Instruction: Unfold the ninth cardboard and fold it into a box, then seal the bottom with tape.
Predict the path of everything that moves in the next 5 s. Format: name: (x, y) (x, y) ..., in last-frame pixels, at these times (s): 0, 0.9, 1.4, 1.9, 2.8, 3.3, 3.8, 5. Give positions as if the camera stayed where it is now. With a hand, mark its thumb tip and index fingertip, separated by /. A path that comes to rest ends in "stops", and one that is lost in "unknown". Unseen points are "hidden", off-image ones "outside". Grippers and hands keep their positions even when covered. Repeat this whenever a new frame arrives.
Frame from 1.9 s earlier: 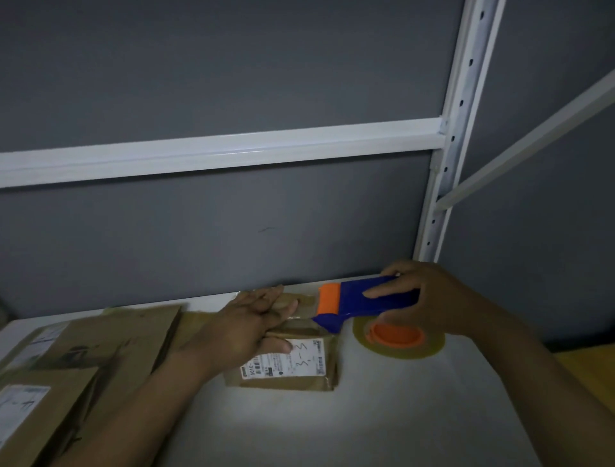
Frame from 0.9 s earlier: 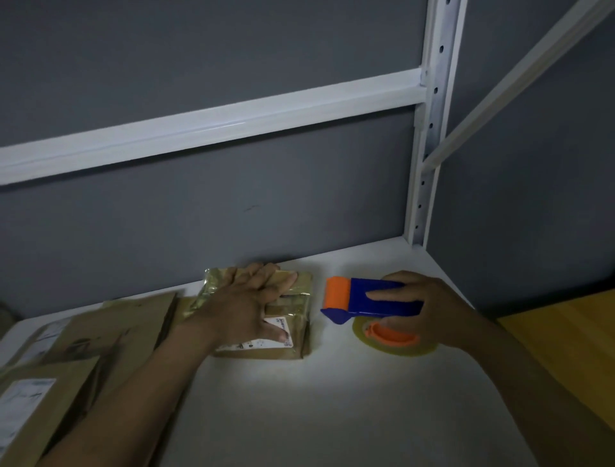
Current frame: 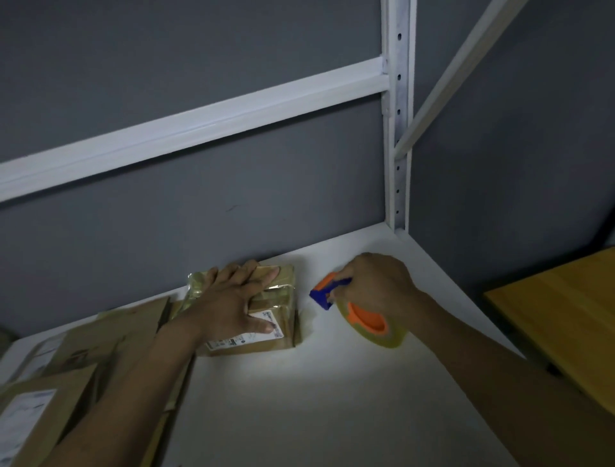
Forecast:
small brown cardboard box with white label: (246, 310) (229, 300) (229, 302) (216, 302) (225, 300) (234, 298) (230, 305) (253, 295)
blue and orange tape dispenser with roll: (360, 305) (378, 293) (378, 293) (378, 293) (378, 293) (378, 293) (378, 293) (363, 296)
left hand: (276, 336)/(275, 265) (260, 322)/(255, 247) (269, 327)/(266, 251) (273, 319)/(261, 253) (259, 324)/(206, 262) (256, 321)/(229, 319) (248, 331)/(223, 327) (267, 297)/(265, 280)
right hand: (331, 291)/(339, 273) (290, 277)/(292, 258) (292, 262)/(287, 258) (272, 289)/(270, 266) (260, 273)/(271, 244) (270, 295)/(269, 254) (246, 290)/(255, 260) (380, 284)/(381, 279)

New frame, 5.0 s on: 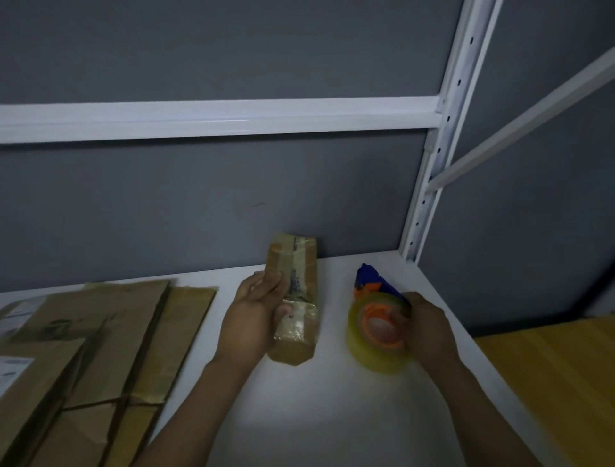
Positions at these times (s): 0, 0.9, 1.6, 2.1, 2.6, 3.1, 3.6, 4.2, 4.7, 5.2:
small brown cardboard box with white label: (292, 299) (319, 288) (319, 288) (319, 288) (292, 273) (312, 281) (321, 284) (322, 284) (310, 273) (301, 270)
blue and orange tape dispenser with roll: (379, 321) (354, 253) (391, 285) (377, 303) (353, 295) (360, 299) (367, 309) (390, 320) (403, 320) (403, 320)
left hand: (287, 303)/(283, 285) (333, 292)/(325, 238) (293, 261)/(293, 268) (272, 272)/(262, 295) (287, 292)/(278, 257) (302, 327)/(290, 273) (308, 326)/(293, 273) (301, 270)/(291, 253) (295, 272)/(286, 252) (297, 273)/(291, 252)
right hand: (397, 312)/(397, 307) (359, 259)/(358, 195) (380, 296)/(377, 243) (362, 311)/(354, 263) (340, 306)/(333, 256) (349, 309)/(338, 262) (359, 323)/(351, 287) (380, 301)/(378, 298) (314, 282)/(311, 288) (306, 284)/(298, 306)

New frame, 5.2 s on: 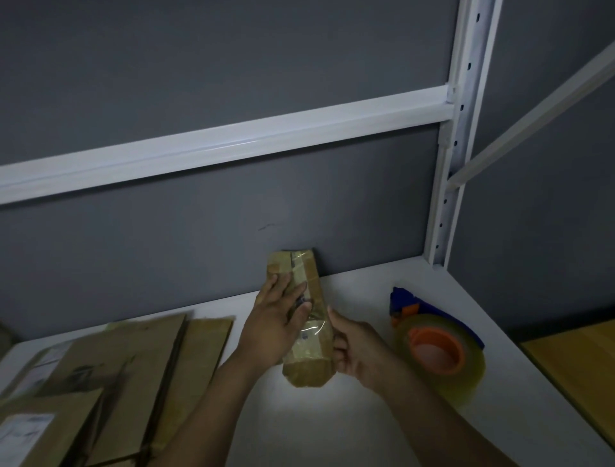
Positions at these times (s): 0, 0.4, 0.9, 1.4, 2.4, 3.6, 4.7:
small brown cardboard box with white label: (303, 319) (300, 321) (298, 319) (295, 319) (303, 332) (318, 298) (321, 312)
blue and orange tape dispenser with roll: (436, 343) (436, 343) (436, 343) (436, 343) (436, 343) (426, 314) (402, 322)
left hand: (311, 301)/(304, 276) (291, 294)/(299, 298) (286, 334)/(285, 310) (299, 318)/(282, 315) (292, 321)/(276, 271) (392, 325)/(369, 309) (316, 298)/(325, 318)
right hand: (323, 311)/(317, 336) (327, 321)/(307, 298) (317, 332)/(305, 299) (297, 315)/(309, 311) (322, 345)/(330, 303) (438, 303)/(448, 300) (391, 333)/(378, 269)

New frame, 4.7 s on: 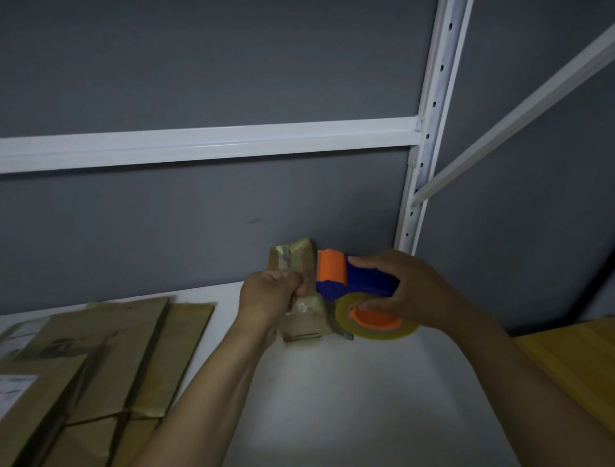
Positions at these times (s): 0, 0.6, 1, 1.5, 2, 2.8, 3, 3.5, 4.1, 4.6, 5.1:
small brown cardboard box with white label: (302, 294) (302, 294) (306, 291) (289, 283) (296, 285) (302, 284) (300, 288) (291, 300) (279, 305) (276, 306) (271, 305)
blue and orange tape dispenser with roll: (366, 295) (377, 292) (384, 313) (352, 317) (375, 322) (385, 326) (389, 338) stops
left hand: (298, 278)/(305, 291) (256, 289)/(256, 306) (279, 287)/(284, 316) (311, 345)/(302, 279) (305, 345)/(307, 279) (318, 317)/(307, 270) (302, 279)/(299, 257) (299, 299)/(297, 276) (280, 300)/(282, 300) (259, 329)/(263, 306) (276, 318)/(258, 308)
right hand: (357, 307)/(351, 254) (365, 299)/(350, 256) (370, 320)/(356, 280) (337, 325)/(329, 281) (364, 341)/(356, 297) (361, 310)/(356, 287) (373, 323)/(372, 317) (309, 305)/(307, 306) (306, 316)/(293, 288) (296, 328)/(288, 302) (280, 309)/(292, 308)

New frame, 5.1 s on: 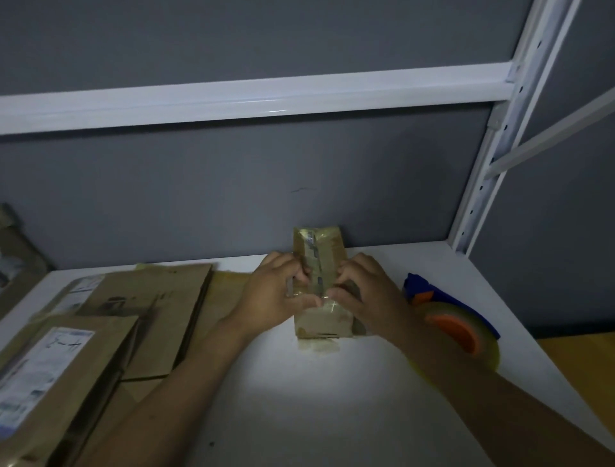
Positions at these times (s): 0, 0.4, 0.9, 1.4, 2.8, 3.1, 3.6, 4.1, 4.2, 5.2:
small brown cardboard box with white label: (321, 284) (322, 284) (323, 299) (323, 300) (325, 306) (328, 304) (332, 298) (335, 299) (335, 299) (96, 422)
left hand: (325, 298)/(305, 285) (312, 298)/(310, 283) (319, 299)/(296, 270) (327, 309)/(285, 248) (249, 285)/(276, 297) (282, 285)/(264, 252) (298, 293)/(257, 236) (295, 324)/(278, 251) (297, 303)/(278, 245) outside
right hand: (330, 288)/(341, 287) (344, 299)/(335, 288) (362, 272)/(354, 260) (349, 279)/(365, 246) (393, 267)/(384, 279) (363, 288)/(379, 254) (369, 263)/(374, 246) (394, 326)/(377, 263) (384, 326)/(376, 261) (49, 437)/(72, 392)

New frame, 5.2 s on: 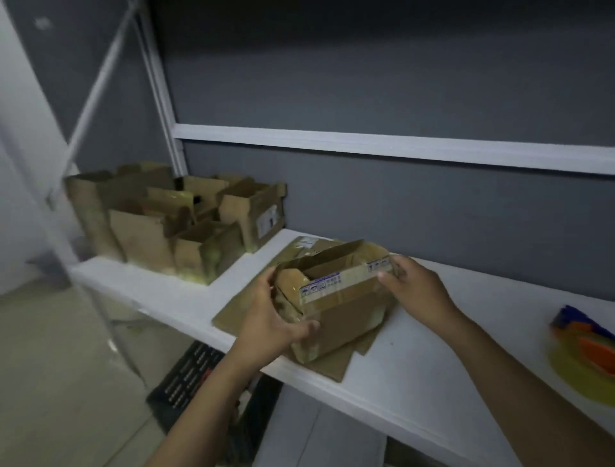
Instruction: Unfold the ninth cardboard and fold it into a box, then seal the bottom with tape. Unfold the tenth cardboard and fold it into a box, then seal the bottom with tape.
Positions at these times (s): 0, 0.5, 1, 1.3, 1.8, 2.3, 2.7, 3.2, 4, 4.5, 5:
small brown cardboard box with white label: (335, 300) (197, 296) (146, 269) (148, 270) (141, 269) (130, 266) (130, 266) (130, 266) hidden hidden hidden
cardboard box with blue stripe and label: (304, 283) (304, 283) (304, 283) (304, 283) (304, 283) (304, 283) (298, 293) (319, 285) (474, 290) (475, 300) (480, 297)
left hand: (320, 324)/(279, 264) (139, 313)/(113, 269) (76, 270)/(74, 229) (90, 265)/(86, 240) (87, 257)/(66, 238) (180, 257)/(178, 250) (264, 286)/(261, 285) (289, 262)/(289, 256) (473, 262)/(483, 247) (446, 261)/(435, 225) (472, 260)/(465, 244)
right hand: (379, 270)/(379, 261) (199, 271)/(218, 249) (122, 264)/(144, 249) (117, 260)/(140, 230) (124, 261)/(145, 247) (232, 270)/(240, 269) (296, 298)/(298, 287) (333, 281)/(353, 266) (497, 253)/(498, 249) (532, 273)/(509, 251) (515, 283)/(516, 266)

